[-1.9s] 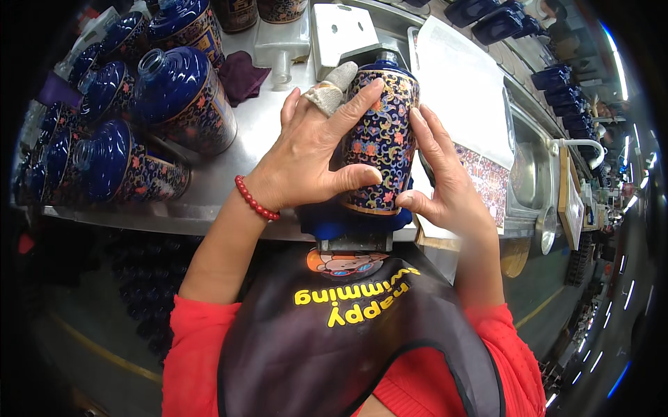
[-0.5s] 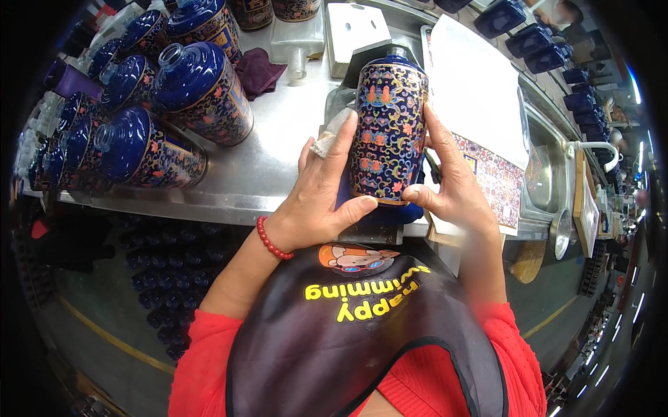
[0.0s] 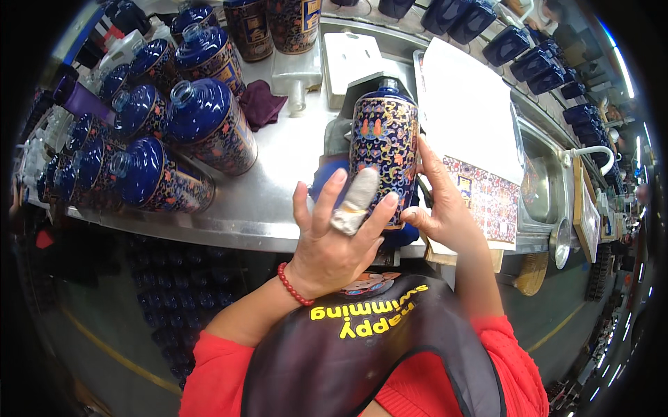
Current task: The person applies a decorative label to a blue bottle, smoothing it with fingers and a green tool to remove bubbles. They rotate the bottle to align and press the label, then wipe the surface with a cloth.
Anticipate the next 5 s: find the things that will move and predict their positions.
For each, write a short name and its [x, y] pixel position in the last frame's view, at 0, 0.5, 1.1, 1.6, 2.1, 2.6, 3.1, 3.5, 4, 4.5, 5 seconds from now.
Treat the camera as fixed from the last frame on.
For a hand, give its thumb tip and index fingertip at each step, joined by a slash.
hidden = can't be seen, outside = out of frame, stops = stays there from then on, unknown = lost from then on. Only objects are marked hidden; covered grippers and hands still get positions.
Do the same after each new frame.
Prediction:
green squeegee: hidden hidden hidden [428, 213] [426, 221] hidden hidden hidden hidden hidden [384, 161]
left hand: [374, 233]/[391, 197] [376, 219]/[359, 134] [387, 221]/[372, 123] [368, 226]/[342, 132] [374, 205]/[354, 123] [375, 193]/[345, 110] [380, 184]/[349, 104] [380, 182]/[349, 101] [381, 191]/[351, 99] [378, 200]/[356, 107] [377, 203]/[332, 106]
right hand: [395, 217]/[417, 137] [411, 200]/[425, 146] [404, 227]/[412, 182] [398, 245]/[404, 205] [402, 251]/[404, 216] [399, 176]/[413, 122] [390, 178]/[410, 118] [398, 189]/[411, 122] unknown

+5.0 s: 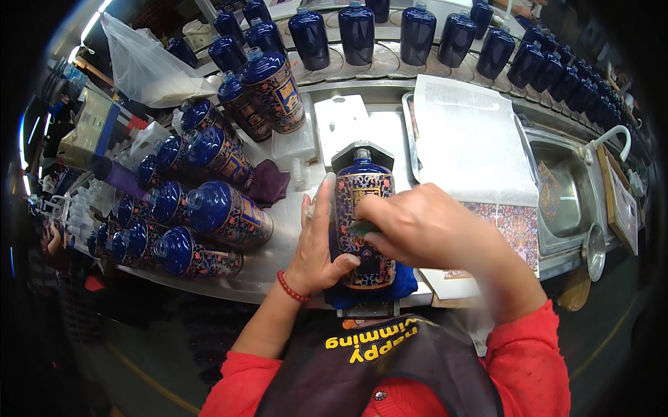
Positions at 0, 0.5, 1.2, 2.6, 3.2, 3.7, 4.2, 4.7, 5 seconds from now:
green squeegee: [363, 228] [343, 206] hidden [405, 261] [405, 256] hidden hidden hidden hidden
left hand: [361, 267]/[318, 183] [380, 288]/[334, 221] [357, 256]/[347, 194] [369, 299]/[362, 254] [386, 296]/[365, 238] [391, 275]/[352, 196] [398, 249]/[359, 174] [393, 238]/[362, 169] [391, 237]/[357, 167]
right hand: [379, 227]/[373, 204] [355, 214]/[345, 203] [411, 287]/[388, 267] [391, 283]/[388, 255] [388, 284]/[388, 248] [385, 283]/[398, 229] [379, 237]/[385, 185] stops

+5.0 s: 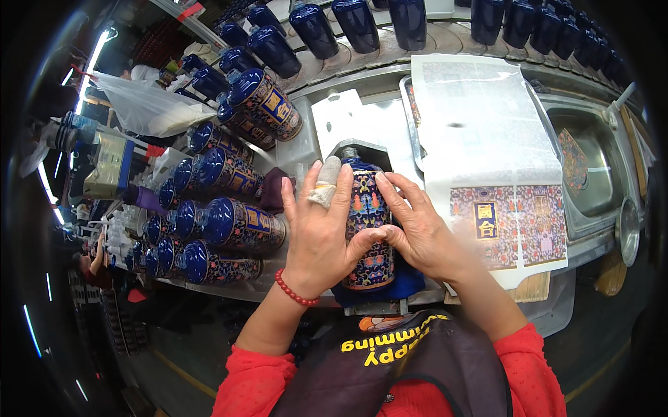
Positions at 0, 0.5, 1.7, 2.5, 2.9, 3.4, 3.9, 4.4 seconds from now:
green squeegee: hidden hidden hidden hidden hidden [417, 239] [412, 231] [410, 224]
left hand: [386, 236]/[343, 167] [388, 244]/[343, 165] [390, 286]/[348, 208] [393, 292]/[356, 218] [394, 293]/[361, 224] [393, 291]/[374, 236] [389, 277]/[370, 225] [379, 277]/[353, 227]
right hand: [377, 232]/[380, 177] [378, 233]/[379, 177] [383, 247]/[382, 192] [383, 265]/[379, 213] [382, 269]/[376, 221] [403, 252]/[404, 216] [410, 238]/[407, 220] [406, 240]/[379, 219]

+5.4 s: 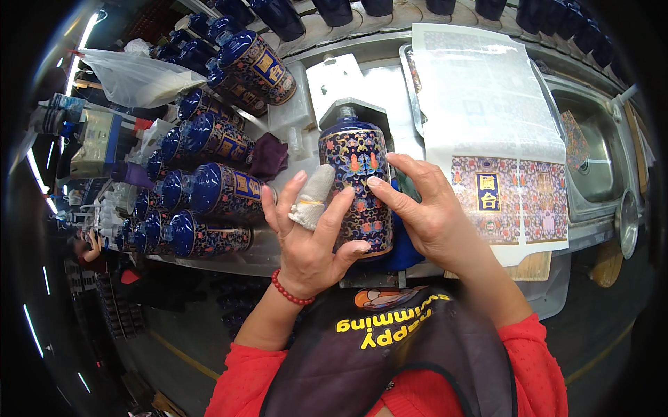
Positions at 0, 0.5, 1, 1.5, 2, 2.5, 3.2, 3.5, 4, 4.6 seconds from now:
green squeegee: [408, 188] [407, 188] [409, 192] [413, 196] [414, 217] [413, 240] [410, 244] [423, 243] [414, 245] [410, 243]
left hand: [372, 245]/[347, 191] [381, 242]/[356, 186] [380, 243]/[357, 185] [376, 254]/[350, 193] [377, 275]/[354, 215] [373, 281]/[360, 237] [370, 275]/[366, 241] [378, 278]/[382, 254] [356, 272]/[354, 250] [361, 265]/[373, 255]
right hand: [401, 209]/[376, 184] [400, 210]/[375, 182] [403, 213]/[377, 186] [405, 218]/[381, 192] [410, 235]/[383, 214] [411, 255]/[382, 236] [406, 260]/[378, 244] [415, 245]/[406, 223] [413, 254]/[403, 244] [412, 260]/[391, 242]

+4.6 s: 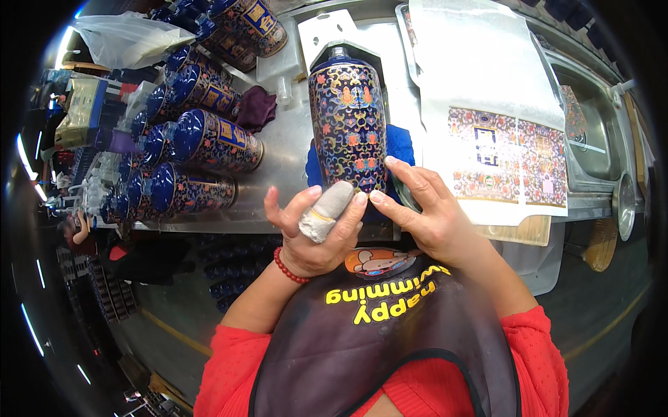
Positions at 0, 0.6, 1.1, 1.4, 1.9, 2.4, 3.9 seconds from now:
green squeegee: [405, 193] [338, 111] [350, 66] [360, 92] [370, 251] [358, 171] [366, 270]
left hand: [352, 216]/[366, 204] [368, 202]/[318, 145] [367, 204]/[318, 148] [368, 202]/[317, 144] [373, 200]/[318, 128] [374, 202]/[314, 128] [375, 203]/[310, 123]
right hand: [407, 212]/[385, 189] [363, 142]/[358, 126] [349, 115]/[342, 101] [369, 140]/[364, 128] [390, 219]/[377, 213] [396, 185]/[381, 175] [381, 224]/[366, 212]

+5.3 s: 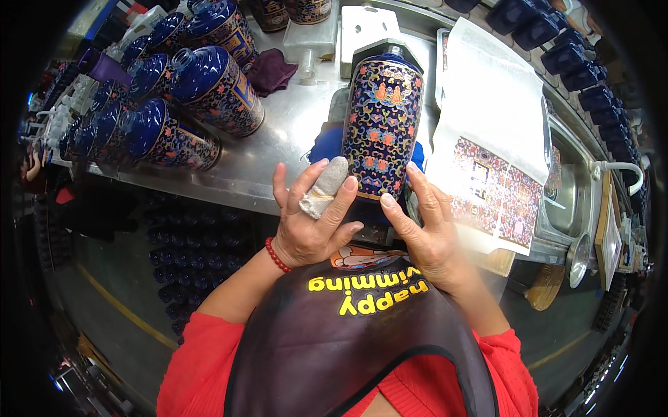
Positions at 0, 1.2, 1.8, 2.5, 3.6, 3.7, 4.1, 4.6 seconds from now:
green squeegee: [414, 206] [414, 200] [413, 201] [396, 184] [428, 141] stops
left hand: [357, 226]/[350, 178] [359, 220]/[364, 182] [354, 219]/[360, 184] [358, 219]/[375, 192] [383, 188]/[370, 74] [389, 171]/[382, 65] [387, 138]/[384, 74] [390, 140]/[383, 72]
right hand: [408, 225]/[387, 199] [402, 219]/[377, 195] [400, 218]/[379, 193] [407, 191]/[400, 164] [428, 129]/[429, 123] stops

